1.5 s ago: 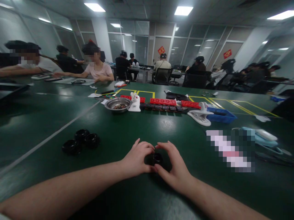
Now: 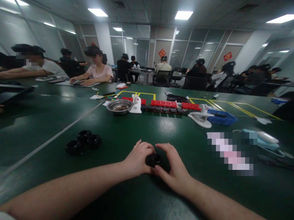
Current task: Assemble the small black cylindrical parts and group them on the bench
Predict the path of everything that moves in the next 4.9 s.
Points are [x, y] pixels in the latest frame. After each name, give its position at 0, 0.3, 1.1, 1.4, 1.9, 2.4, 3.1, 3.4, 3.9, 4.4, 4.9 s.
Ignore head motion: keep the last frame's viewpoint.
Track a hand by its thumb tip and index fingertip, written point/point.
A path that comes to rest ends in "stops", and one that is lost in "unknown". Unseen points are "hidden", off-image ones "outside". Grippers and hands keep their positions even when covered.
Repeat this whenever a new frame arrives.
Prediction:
black cylindrical part: [154, 161] [154, 160] [154, 160] [155, 159] [154, 159] [154, 160] [102, 168] [87, 162] [80, 159] [82, 156] [84, 148]
left hand: [157, 173]/[155, 158] [156, 173]/[156, 158] [156, 172]/[155, 159] [156, 171]/[158, 155] [156, 171]/[157, 156] [156, 172]/[156, 158] [109, 175]/[106, 163] [94, 167]/[89, 154] [93, 164]/[81, 157] [40, 127]/[71, 126] [76, 127]/[93, 127]
right hand: [159, 166]/[157, 148] [157, 164]/[158, 149] [159, 164]/[159, 145] [160, 165]/[156, 148] [160, 163]/[157, 148] [160, 162]/[159, 145] [159, 162]/[157, 148] [159, 161]/[156, 149] [159, 160]/[157, 149] [102, 154]/[113, 144] [99, 132]/[106, 128]

